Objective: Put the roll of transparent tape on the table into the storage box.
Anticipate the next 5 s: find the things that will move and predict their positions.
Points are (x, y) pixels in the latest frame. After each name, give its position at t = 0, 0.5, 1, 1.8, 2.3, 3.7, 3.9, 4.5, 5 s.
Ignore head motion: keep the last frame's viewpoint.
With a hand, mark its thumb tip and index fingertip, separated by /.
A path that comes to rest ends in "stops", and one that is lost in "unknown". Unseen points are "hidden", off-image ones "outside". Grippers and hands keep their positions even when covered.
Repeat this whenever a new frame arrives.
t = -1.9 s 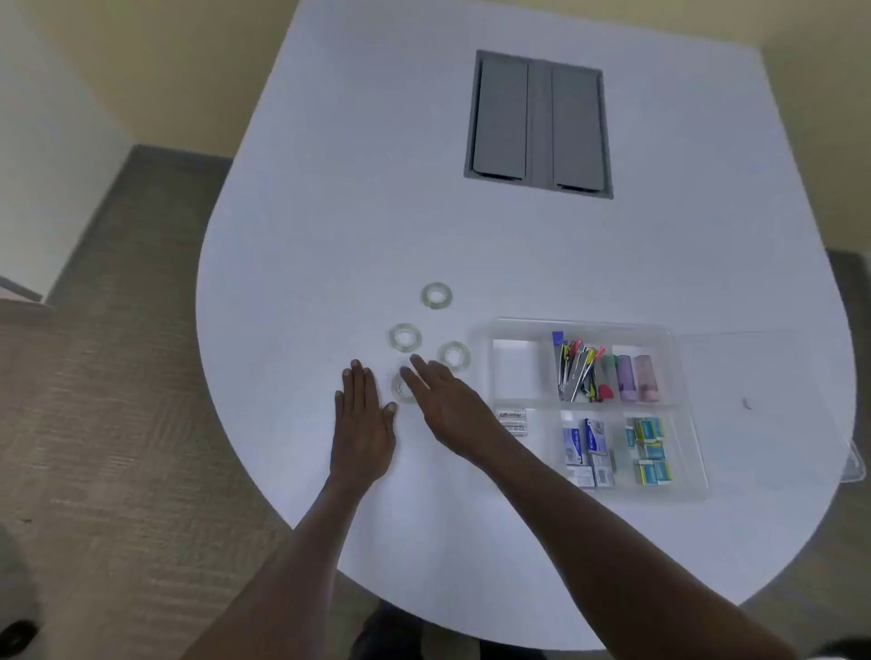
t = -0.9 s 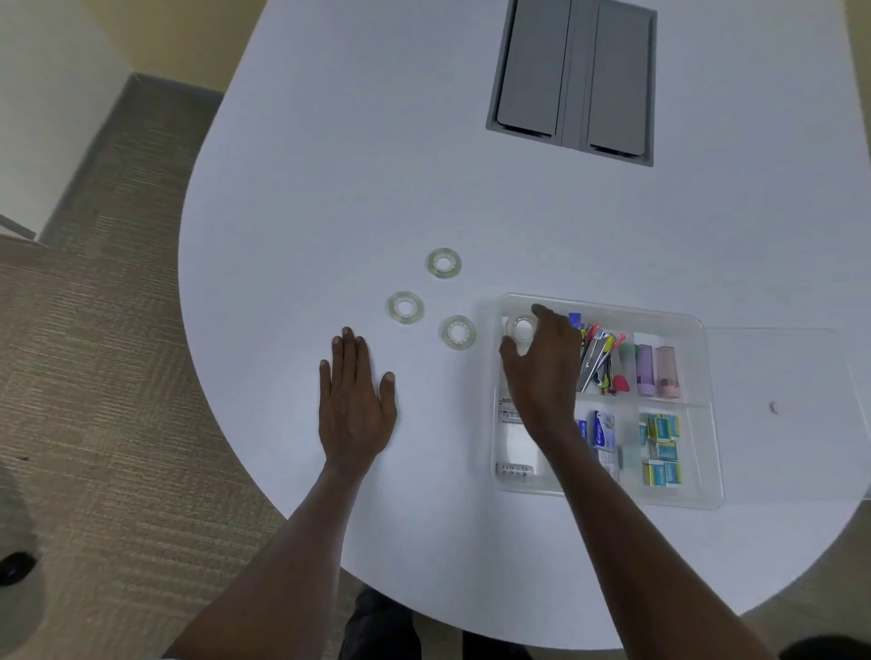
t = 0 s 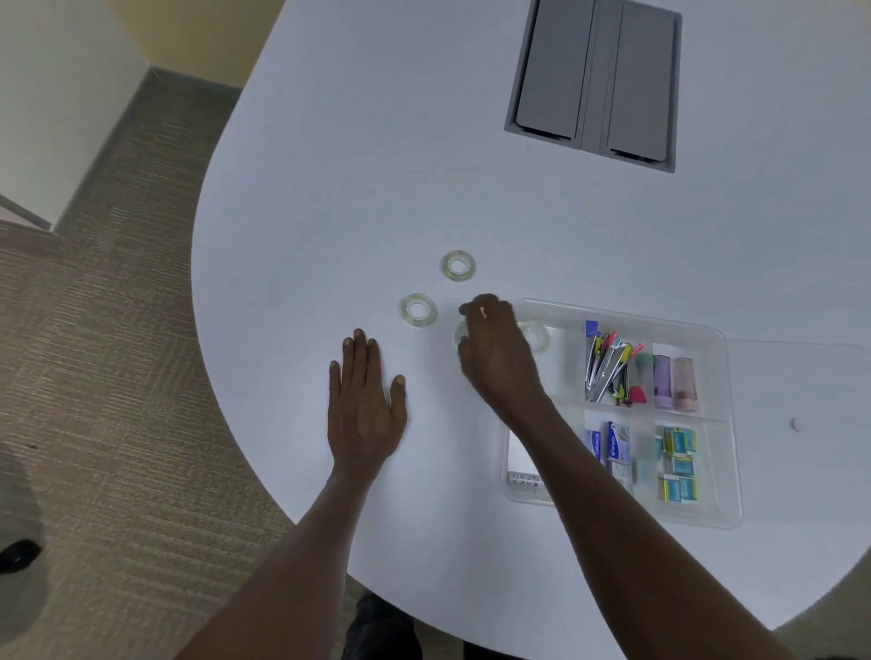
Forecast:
transparent tape roll: (468, 336) (479, 316) (537, 367) (532, 372) stops
transparent tape roll: (418, 310) (418, 310) (418, 310) (418, 310) (417, 315) (533, 335) (533, 335) (533, 337) hidden
right hand: (481, 338)/(470, 313) (478, 331)/(475, 293) (524, 373)/(554, 344) (480, 335)/(481, 319) (431, 324)/(415, 305) (519, 346)/(543, 324) (521, 346)/(542, 324) (523, 352)/(542, 322) (530, 321)/(547, 288)

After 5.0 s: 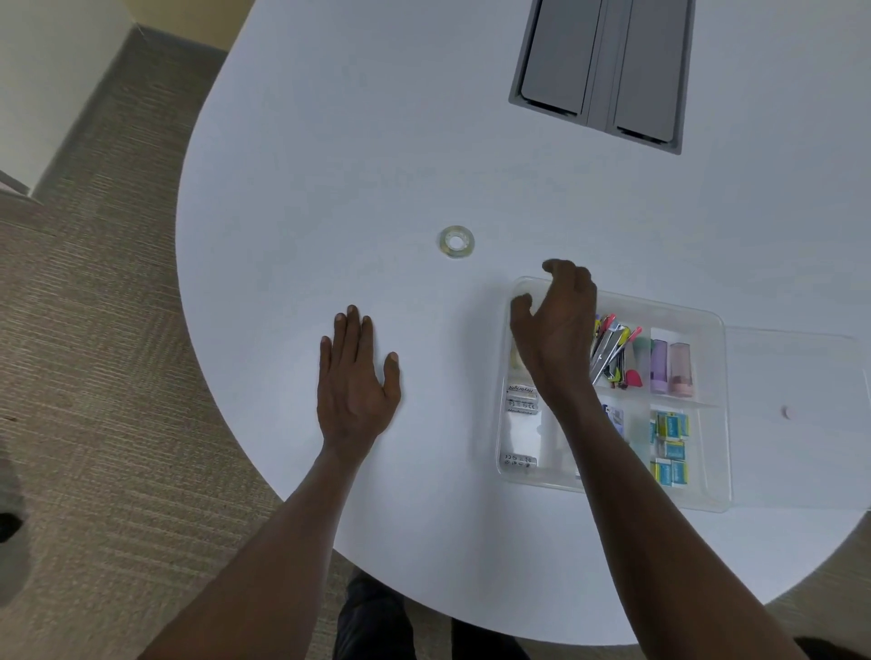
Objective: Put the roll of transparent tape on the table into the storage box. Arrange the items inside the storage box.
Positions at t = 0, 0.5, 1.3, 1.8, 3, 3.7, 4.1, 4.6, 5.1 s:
transparent tape roll: (457, 242) (448, 242) (569, 293) (534, 352) stops
left hand: (385, 355)/(359, 320) (386, 354)/(359, 322) (384, 354)/(358, 320) (384, 355)/(358, 320) (385, 355)/(359, 321) (385, 356)/(359, 321) (386, 357)/(359, 322) (413, 330)/(381, 292) (552, 364)/(527, 309)
right hand: (530, 299)/(549, 265) (461, 259)/(446, 221) (552, 297)/(567, 270) (523, 352)/(557, 318) (519, 358)/(559, 317) (518, 359)/(559, 324) (541, 342)/(572, 316) (584, 384)/(599, 350) (676, 417)/(685, 385)

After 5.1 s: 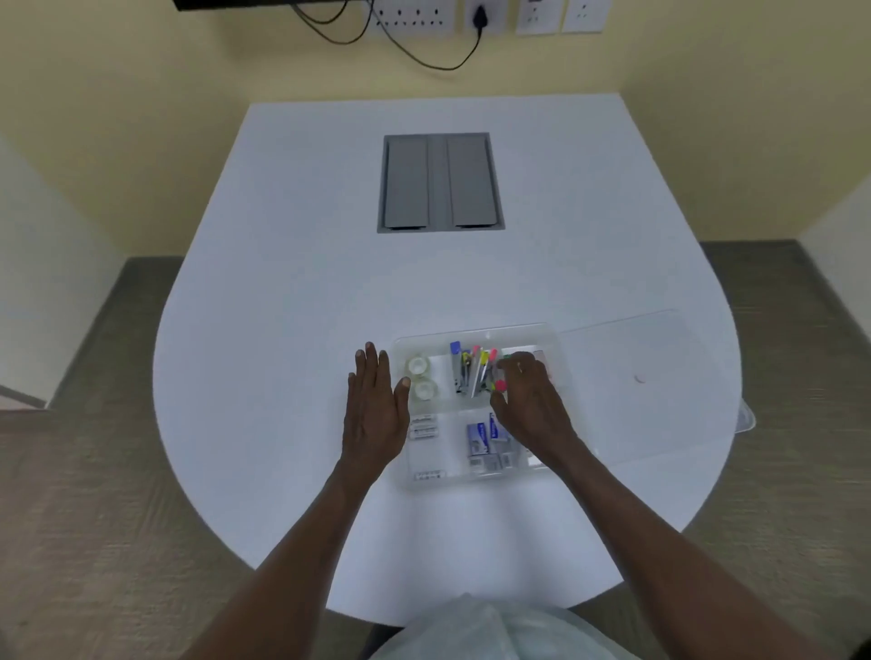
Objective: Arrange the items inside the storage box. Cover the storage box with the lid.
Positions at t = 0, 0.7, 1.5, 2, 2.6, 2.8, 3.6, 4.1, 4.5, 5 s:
clear plastic lid: (646, 382) (643, 382) (663, 372) (633, 310) (472, 192) (446, 204) (480, 389) (481, 402) stops
left hand: (401, 382)/(379, 353) (497, 379)/(485, 347) (500, 375)/(485, 344) (505, 354)/(489, 327) (414, 257)/(413, 257) (371, 258)/(389, 262) (391, 405)/(390, 398) (393, 452)/(406, 437) (403, 456)/(393, 428) (416, 468)/(395, 428)
right hand: (504, 395)/(505, 371) (597, 446)/(605, 439) (645, 436)/(627, 445) (661, 373)/(650, 364) (563, 265)/(600, 275) (548, 258)/(602, 278) (562, 398)/(597, 409) (574, 417)/(596, 429) (587, 438)/(585, 434) (586, 457)/(591, 431)

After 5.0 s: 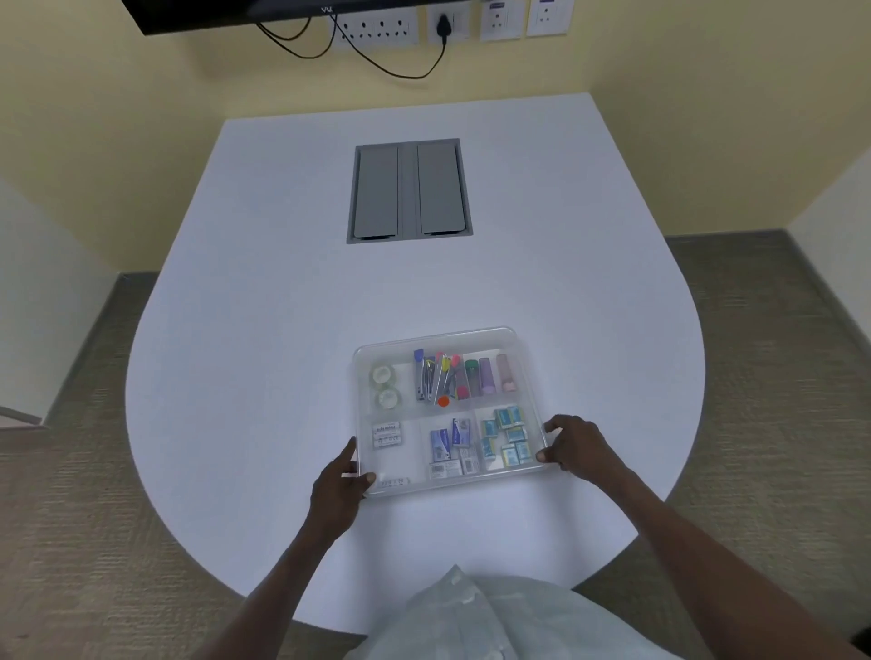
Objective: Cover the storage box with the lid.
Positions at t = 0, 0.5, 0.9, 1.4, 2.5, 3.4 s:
left hand: (373, 478)/(355, 439) (432, 487)/(386, 428) (430, 473)/(390, 428) (414, 433)/(375, 393) (412, 417)/(395, 332) (415, 413)/(369, 333)
right hand: (541, 461)/(547, 436) (469, 478)/(492, 412) (468, 474)/(489, 412) (470, 412)/(493, 377) (465, 403)/(461, 331) (469, 375)/(506, 322)

